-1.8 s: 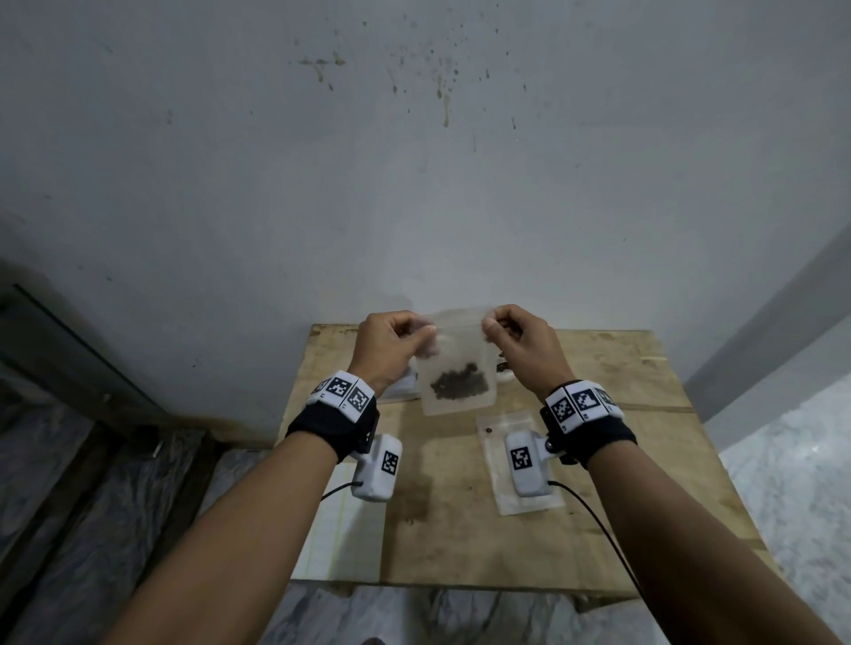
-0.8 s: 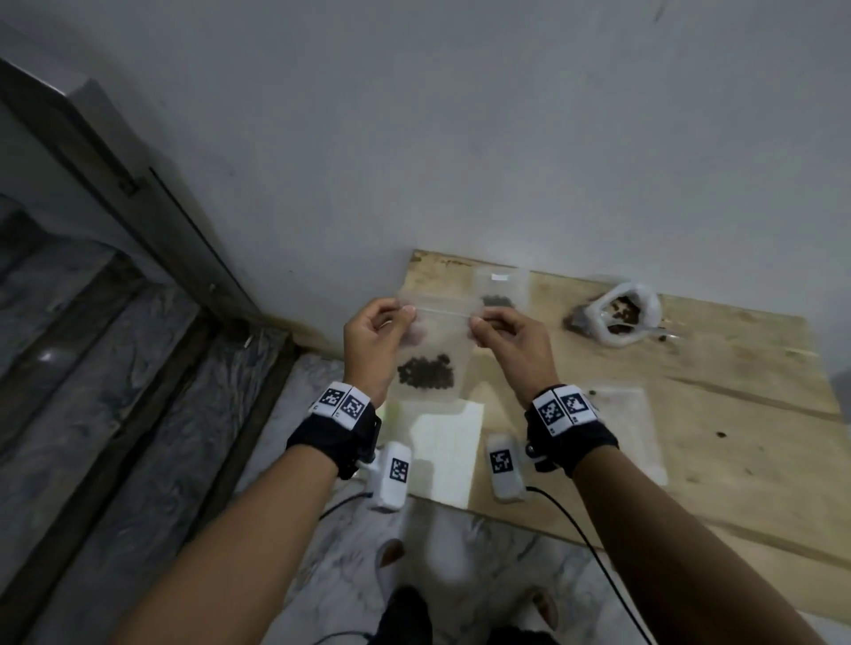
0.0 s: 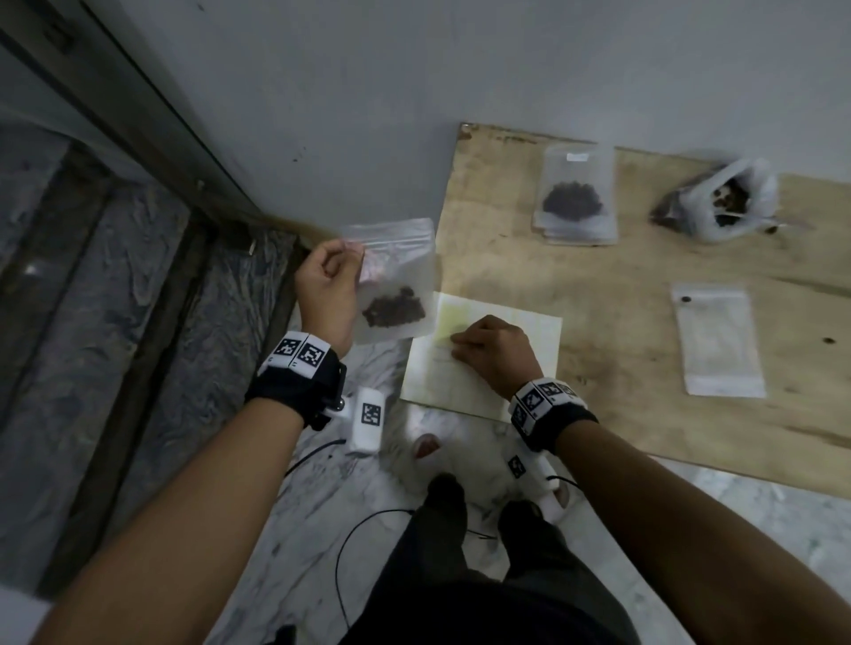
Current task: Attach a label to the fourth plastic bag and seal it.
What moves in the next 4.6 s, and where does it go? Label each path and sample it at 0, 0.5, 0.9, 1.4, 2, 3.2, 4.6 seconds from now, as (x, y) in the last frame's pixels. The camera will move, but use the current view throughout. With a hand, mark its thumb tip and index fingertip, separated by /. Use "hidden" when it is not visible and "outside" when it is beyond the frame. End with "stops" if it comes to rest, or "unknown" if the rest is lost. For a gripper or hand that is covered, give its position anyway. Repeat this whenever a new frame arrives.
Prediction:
clear zip bag with dark granules: (392, 282) (393, 282) (405, 273) (590, 207) (795, 172) (827, 208) (574, 185)
small white sticker label: hidden hidden (507, 311) (645, 147) (812, 93) (838, 156) (576, 144)
left hand: (358, 252)/(357, 249) (356, 253)/(354, 248) (370, 239)/(370, 238) (548, 139)/(550, 140) (788, 63)/(784, 70) (834, 152)/(812, 130) (547, 185)/(544, 177)
right hand: (454, 350)/(454, 340) (455, 342)/(453, 343) (486, 307)/(486, 309) (655, 148)/(651, 147) outside/(850, 90) outside (723, 307)/(745, 307)

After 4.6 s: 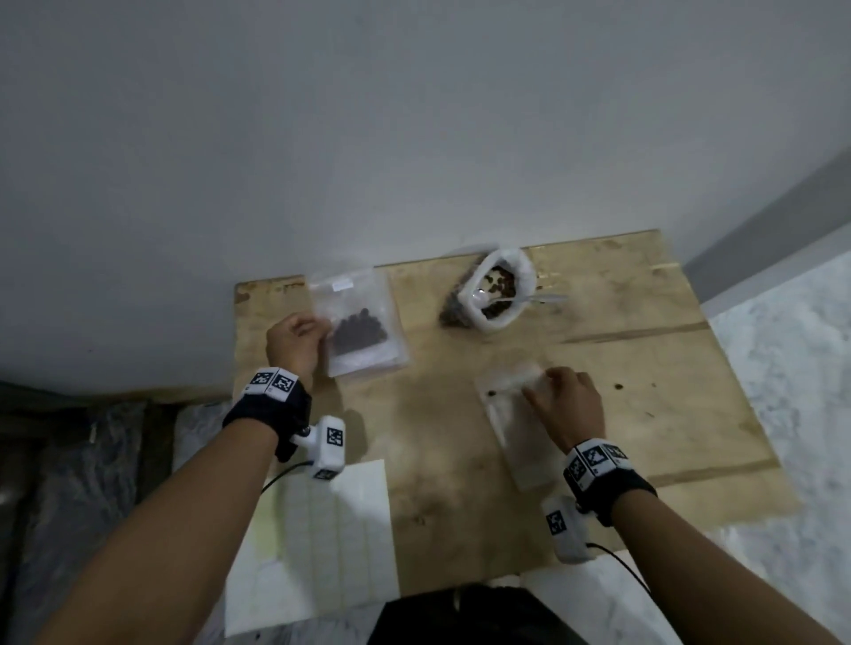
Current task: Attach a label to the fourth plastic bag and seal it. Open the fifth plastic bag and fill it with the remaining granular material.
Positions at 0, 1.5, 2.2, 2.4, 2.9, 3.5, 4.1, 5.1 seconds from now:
clear zip bag: (523, 426) (722, 391) (692, 318) (653, 288) (626, 283) (605, 274) (582, 270) (586, 271)
left hand: (330, 327)/(325, 321) (605, 333)/(606, 326) (594, 285)/(583, 288) (575, 260)/(574, 259) (570, 249)/(570, 239) (550, 244)/(541, 223) (514, 237)/(521, 220) (568, 283)/(531, 201)
right hand: (524, 389)/(545, 378) (643, 305)/(648, 292) (615, 265)/(613, 262) (596, 244)/(590, 243) (577, 242)/(575, 235) (574, 248)/(559, 243) (548, 263)/(541, 233) (571, 234)/(557, 226)

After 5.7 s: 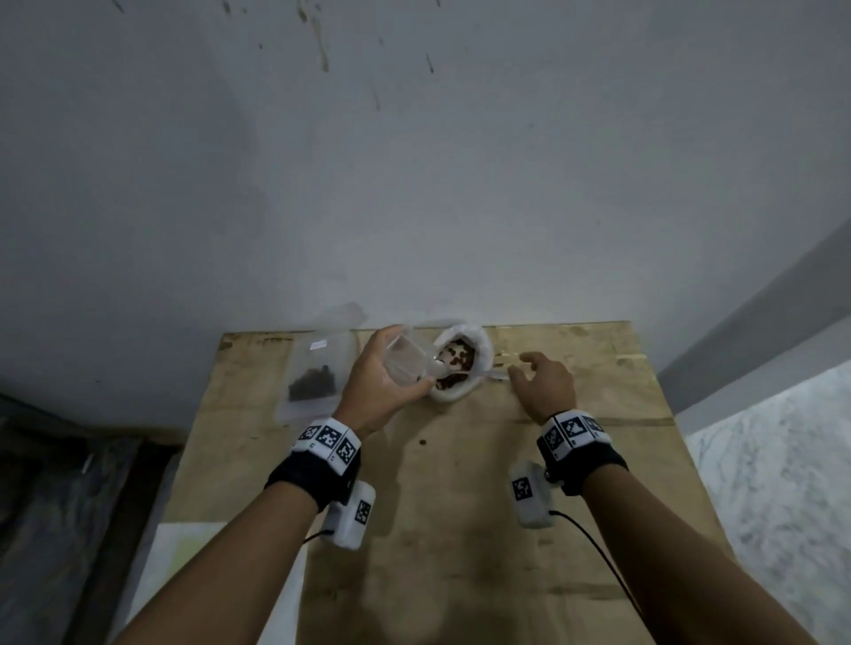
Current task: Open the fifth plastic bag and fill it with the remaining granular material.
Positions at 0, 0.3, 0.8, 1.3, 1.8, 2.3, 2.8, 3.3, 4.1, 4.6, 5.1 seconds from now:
clear zip bag: (411, 360) (421, 372) (434, 371) (437, 369) (442, 373) (446, 357) (453, 353) (458, 328) (460, 348) (451, 345) (435, 356)
metal spoon: (495, 374) (486, 363) (495, 337) (500, 348) (508, 346) (512, 343) (513, 335) (502, 333) (505, 361) (513, 354) (508, 362)
left hand: (432, 379)/(408, 331) (443, 391)/(420, 351) (452, 390)/(441, 368) (453, 388)/(442, 346) (455, 390)/(456, 362) (455, 374)/(452, 339) (459, 367)/(455, 336) (466, 344)/(453, 328) (470, 365)/(462, 330) (466, 362)/(453, 326) (452, 380)/(441, 334)
right hand: (508, 367)/(518, 361) (494, 368)/(496, 363) (519, 337)/(516, 332) (523, 343)/(518, 339) (532, 345)/(529, 340) (528, 350)/(524, 342) (525, 344)/(519, 335) (513, 344)/(503, 334) (531, 361)/(525, 356) (542, 346)/(533, 346) (525, 366)/(514, 362)

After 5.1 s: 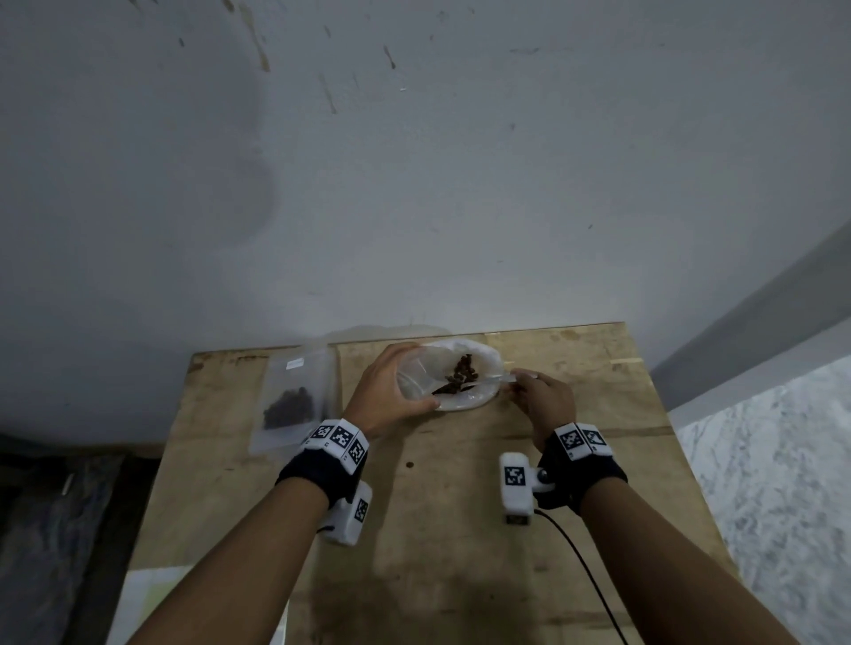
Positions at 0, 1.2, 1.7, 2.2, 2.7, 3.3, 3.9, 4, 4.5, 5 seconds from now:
clear zip bag: (419, 375) (427, 375) (426, 372) (432, 371) (429, 378) (427, 375) (436, 379) (438, 380) (446, 380) (434, 372)
metal spoon: (497, 379) (461, 347) (501, 341) (503, 352) (487, 387) (511, 375) (543, 383) (546, 385) (519, 351) (497, 336)
left hand: (437, 401)/(425, 350) (449, 396)/(426, 340) (451, 394)/(426, 339) (448, 388)/(434, 340) (444, 399)/(432, 347) (450, 398)/(430, 344) (460, 403)/(442, 347) (463, 403)/(443, 348) (468, 399)/(447, 346) (463, 385)/(432, 340)
right hand: (515, 380)/(504, 376) (490, 332)/(480, 331) (524, 334)/(517, 330) (524, 337)/(513, 338) (508, 382)/(503, 378) (554, 373)/(544, 366) (590, 388)/(581, 375) (593, 388)/(584, 375) (584, 338)/(565, 330) (541, 313)/(529, 312)

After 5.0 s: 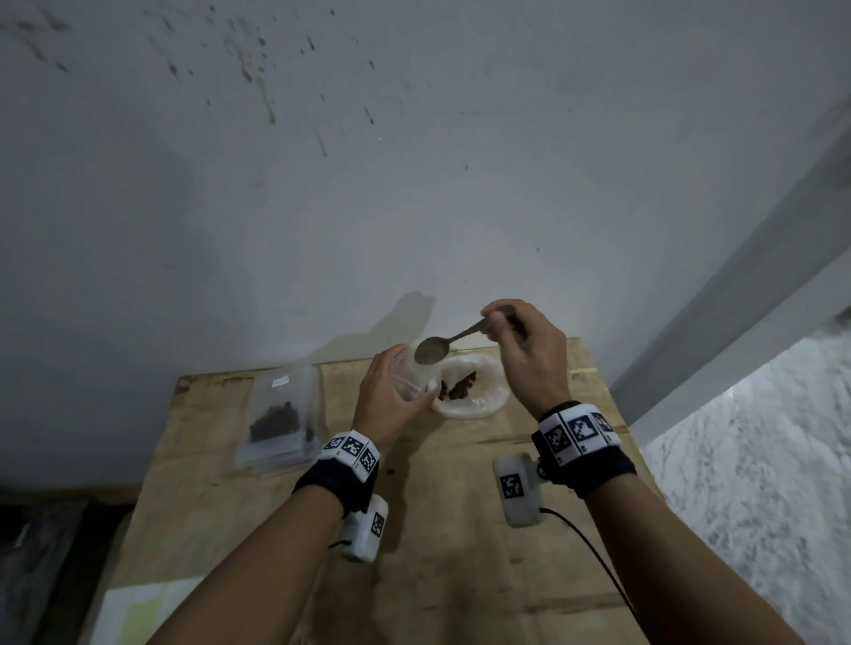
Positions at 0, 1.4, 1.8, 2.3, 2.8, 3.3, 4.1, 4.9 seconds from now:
clear zip bag: (411, 376) (425, 363) (423, 365) (415, 370) (432, 377) (433, 376) (438, 383) (391, 380)
metal spoon: (463, 335) (472, 359) (467, 360) (471, 353) (483, 366) (495, 369) (478, 392) (476, 373)
left hand: (437, 387)/(408, 348) (439, 378)/(433, 342) (438, 380)/(430, 340) (431, 384)/(418, 347) (448, 393)/(436, 353) (447, 391)/(437, 351) (453, 400)/(444, 351) (423, 394)/(397, 357)
right hand: (498, 313)/(488, 314) (488, 364)/(482, 356) (481, 370)/(472, 359) (486, 358)/(480, 347) (506, 372)/(503, 365) (518, 366)/(511, 362) (493, 394)/(486, 388) (516, 371)/(504, 367)

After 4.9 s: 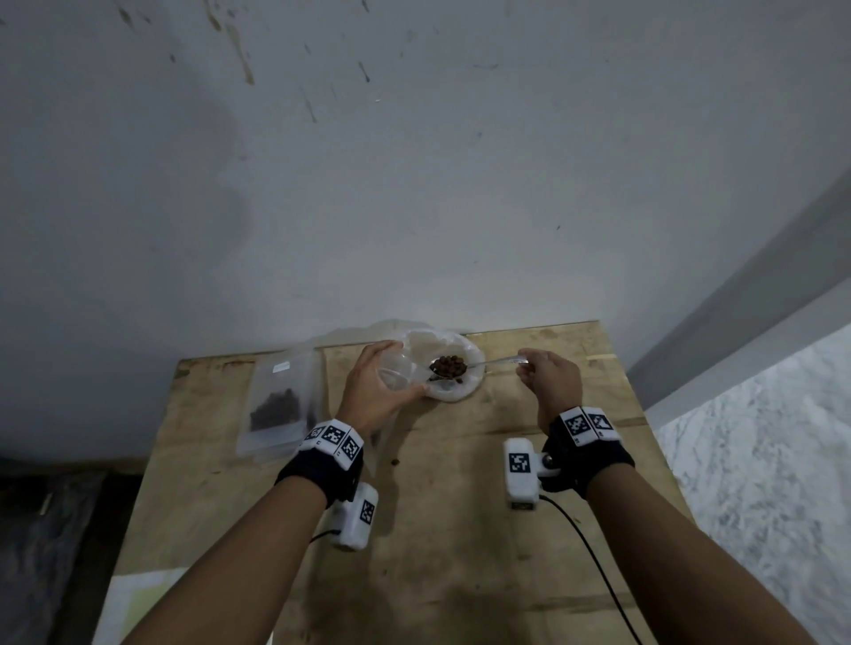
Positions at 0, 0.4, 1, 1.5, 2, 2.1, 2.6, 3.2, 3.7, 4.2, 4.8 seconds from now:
clear zip bag: (395, 370) (399, 366) (408, 358) (401, 361) (401, 382) (403, 380) (416, 374) (414, 366) (422, 369) (411, 369) (410, 369)
metal spoon: (487, 362) (488, 333) (441, 322) (474, 309) (495, 364) (492, 360) (481, 358) (485, 357) (487, 373) (495, 373) (500, 365)
left hand: (429, 386)/(402, 345) (429, 385)/(406, 343) (433, 375)/(410, 330) (427, 378)/(403, 331) (422, 401)/(408, 359) (426, 398)/(412, 356) (435, 390)/(421, 347) (434, 379)/(418, 338) (440, 383)/(428, 341) (431, 384)/(413, 343) (432, 381)/(404, 344)
right hand: (530, 360)/(516, 356) (539, 324)/(524, 322) (463, 288)/(454, 296) (523, 282)/(508, 283) (526, 354)/(517, 351) (522, 354)/(512, 350) (505, 357)/(497, 350) (502, 368)/(494, 355) (517, 368)/(508, 366) (529, 374)/(517, 370) (548, 365)/(535, 358)

